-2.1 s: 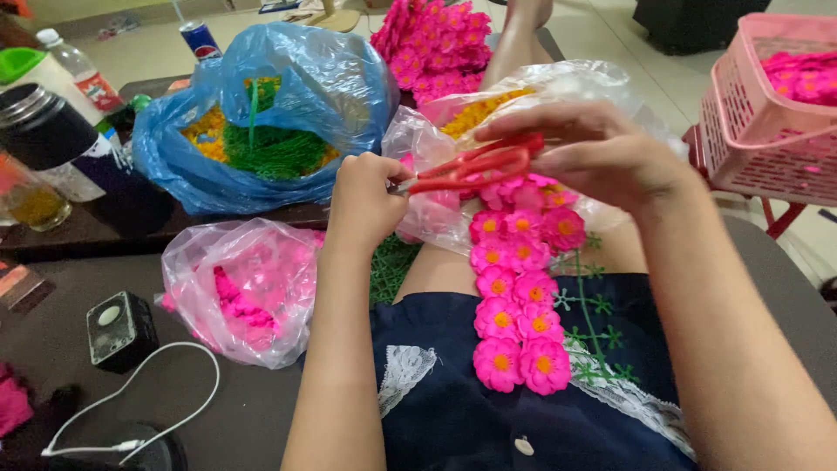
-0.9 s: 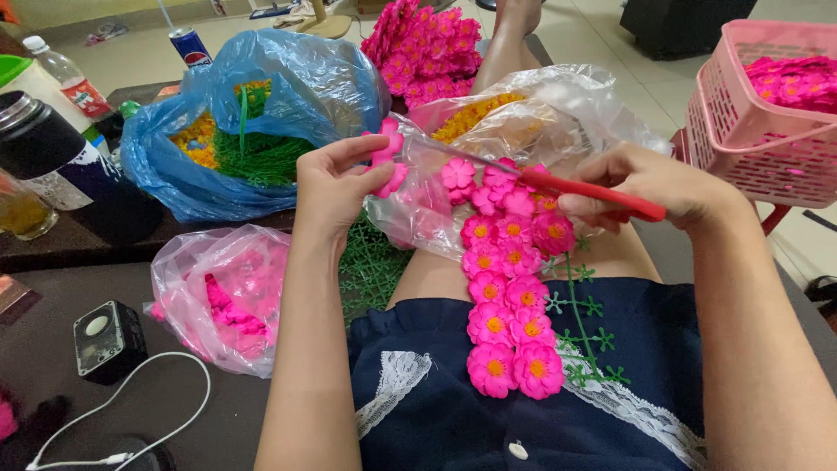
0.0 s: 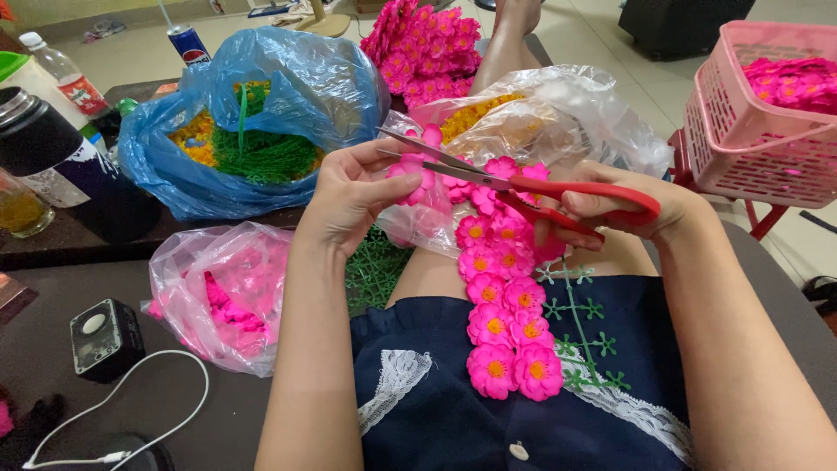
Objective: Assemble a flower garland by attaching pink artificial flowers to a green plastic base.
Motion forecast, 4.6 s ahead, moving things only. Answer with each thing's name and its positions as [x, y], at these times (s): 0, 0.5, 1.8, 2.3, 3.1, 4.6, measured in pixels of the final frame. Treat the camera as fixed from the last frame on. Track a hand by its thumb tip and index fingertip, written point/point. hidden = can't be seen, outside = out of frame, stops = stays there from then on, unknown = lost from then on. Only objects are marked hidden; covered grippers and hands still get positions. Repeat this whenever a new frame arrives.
red-handled scissors: [504, 184] [490, 180] [489, 181] [416, 225] [331, 276] [331, 276]
pink artificial flower: [417, 167] [424, 179] [428, 179] [268, 196] [377, 174] [492, 196]
left hand: [418, 185]/[412, 151] [435, 180]/[425, 147] [442, 186]/[434, 154] [292, 197]/[262, 183] [371, 173]/[382, 163] [497, 193]/[476, 178]
right hand: [563, 206]/[572, 241] [547, 188]/[527, 242] [541, 196]/[554, 247] [434, 238]/[455, 260] [567, 187]/[570, 181] [547, 189]/[549, 183]

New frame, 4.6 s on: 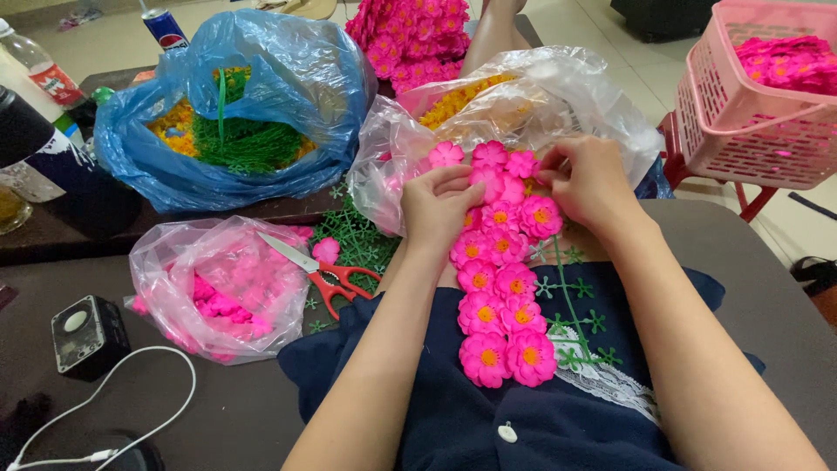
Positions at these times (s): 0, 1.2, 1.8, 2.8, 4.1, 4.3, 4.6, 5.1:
pink artificial flower: [481, 186] [471, 168] [468, 170] [470, 159] [505, 141] [489, 131] [453, 156] [458, 154]
pink fabric petal piece: [326, 250] [326, 250] [326, 250] [326, 250] [309, 189] [380, 136] [446, 148] hidden
left hand: [487, 182]/[465, 167] [470, 183]/[472, 148] [466, 186]/[474, 153] [476, 180]/[457, 124] [306, 176]/[302, 174] [378, 122]/[373, 119] [449, 144]/[449, 142] [440, 132]/[453, 138]
right hand: [538, 177]/[539, 171] [479, 174]/[484, 158] [480, 168]/[475, 155] [465, 153]/[473, 148] [488, 131]/[489, 130] [466, 136]/[481, 107] [454, 165]/[465, 148] [449, 166]/[456, 150]

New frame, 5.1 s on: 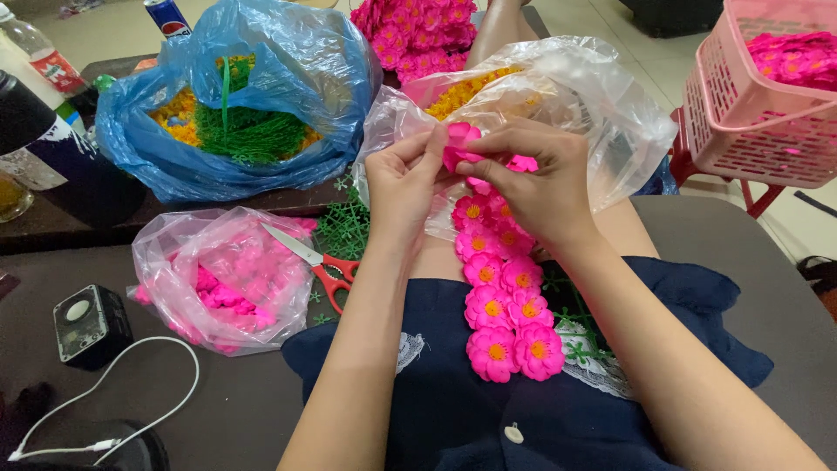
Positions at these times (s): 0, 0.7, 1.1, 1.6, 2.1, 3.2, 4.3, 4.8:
green plastic branch base: [573, 293] [573, 293] [573, 293] [573, 293] [567, 277] [570, 254] [561, 254] [563, 257]
pink artificial flower: [462, 148] [465, 156] [470, 149] [553, 121] [576, 119] [536, 161] [519, 178] [521, 178]
left hand: [444, 125]/[457, 132] [453, 124]/[469, 145] [423, 113]/[464, 130] [478, 148]/[480, 145] [588, 216]/[564, 198] [513, 178]/[514, 171] [498, 184]/[514, 171] [503, 182]/[515, 170]
right hand: [452, 160]/[460, 144] [454, 163]/[471, 145] [490, 118]/[488, 133] [552, 118]/[556, 109] [570, 121]/[569, 117] [532, 163]/[544, 152] [514, 177]/[525, 171] [516, 180]/[526, 172]

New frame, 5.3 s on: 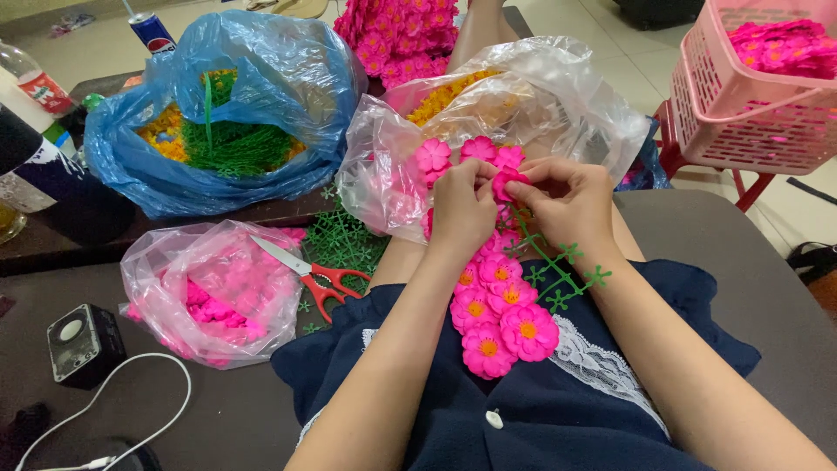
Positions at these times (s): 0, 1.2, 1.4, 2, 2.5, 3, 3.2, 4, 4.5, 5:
green plastic branch base: [549, 262] [544, 263] [544, 262] [549, 268] [557, 272] [559, 273] [560, 273] [560, 298] [552, 289] [539, 276]
left hand: [490, 185]/[501, 178] [491, 183]/[500, 181] [493, 184]/[500, 182] [496, 185]/[504, 181] [502, 180]/[507, 179] [504, 183]/[508, 180] [504, 185]/[510, 181] [521, 199]/[526, 191] [524, 203]/[527, 200] [519, 198]/[522, 201]
right hand: [507, 184]/[517, 177] [506, 183]/[516, 181] [508, 181]/[518, 182] [507, 186]/[519, 184] [515, 179]/[531, 175] [511, 175]/[528, 176] [516, 170]/[532, 173] [530, 143]/[527, 137] [526, 136]/[515, 133] [442, 95]/[454, 87]

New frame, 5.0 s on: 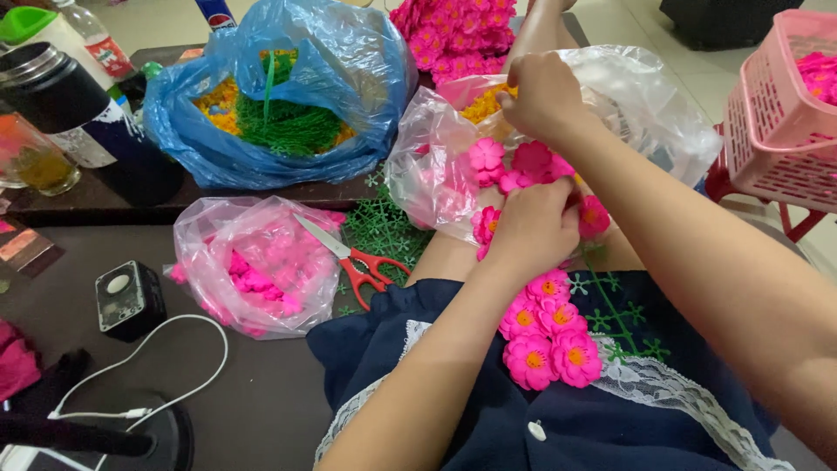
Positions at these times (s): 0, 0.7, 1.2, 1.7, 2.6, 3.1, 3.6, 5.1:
strip of pink flowers: [541, 298] [540, 297] [545, 298] [564, 299] stops
green plastic branch base: [599, 285] [596, 285] [598, 280] [651, 284] stops
yellow flower center: [507, 93] [525, 72] [541, 51] [576, 148] [574, 157] hidden hidden hidden
pink fabric petal piece: hidden hidden hidden hidden hidden [556, 175] [571, 189] [594, 150]
left hand: [572, 205]/[573, 209] [573, 204]/[573, 203] [580, 199]/[578, 206] [552, 166]/[556, 167] [565, 168]/[558, 171] [574, 180]/[568, 175] [577, 201]/[573, 183] [595, 139]/[586, 149]
right hand: [498, 93]/[511, 87] [526, 84]/[526, 90] [548, 57]/[556, 57] [559, 150]/[579, 128] [570, 152]/[567, 156] [610, 134]/[612, 133] [640, 135]/[647, 140] [583, 154]/[596, 144]

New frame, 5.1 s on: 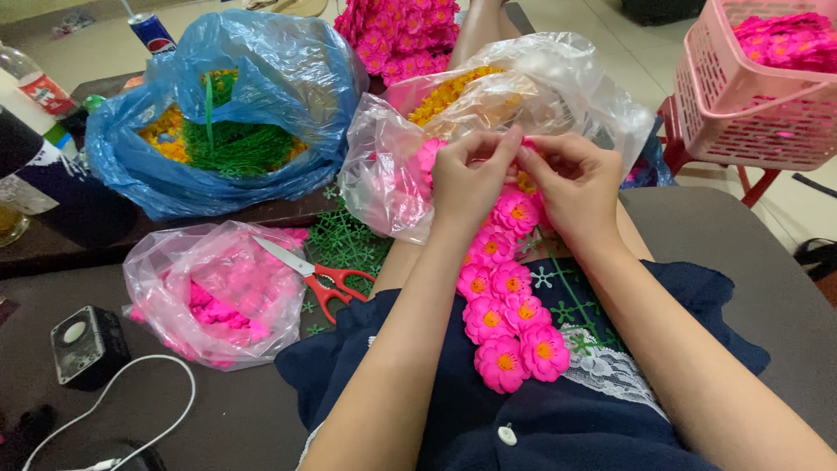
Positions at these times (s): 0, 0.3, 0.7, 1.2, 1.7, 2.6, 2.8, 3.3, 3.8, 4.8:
left hand: [522, 131]/[518, 141] [518, 131]/[512, 145] [514, 136]/[509, 146] [515, 137]/[509, 146] [512, 137]/[507, 147] [512, 134]/[510, 148] [509, 137]/[507, 148] [506, 133]/[509, 151] [508, 136]/[511, 149] [519, 163]/[517, 167]
right hand: [514, 148]/[523, 137] [507, 151]/[515, 137] [508, 152]/[513, 138] [510, 154]/[515, 140] [508, 154]/[513, 140] [508, 156]/[512, 141] [512, 154]/[516, 142] [507, 156]/[512, 141] [508, 155]/[513, 140] [541, 152]/[542, 146]

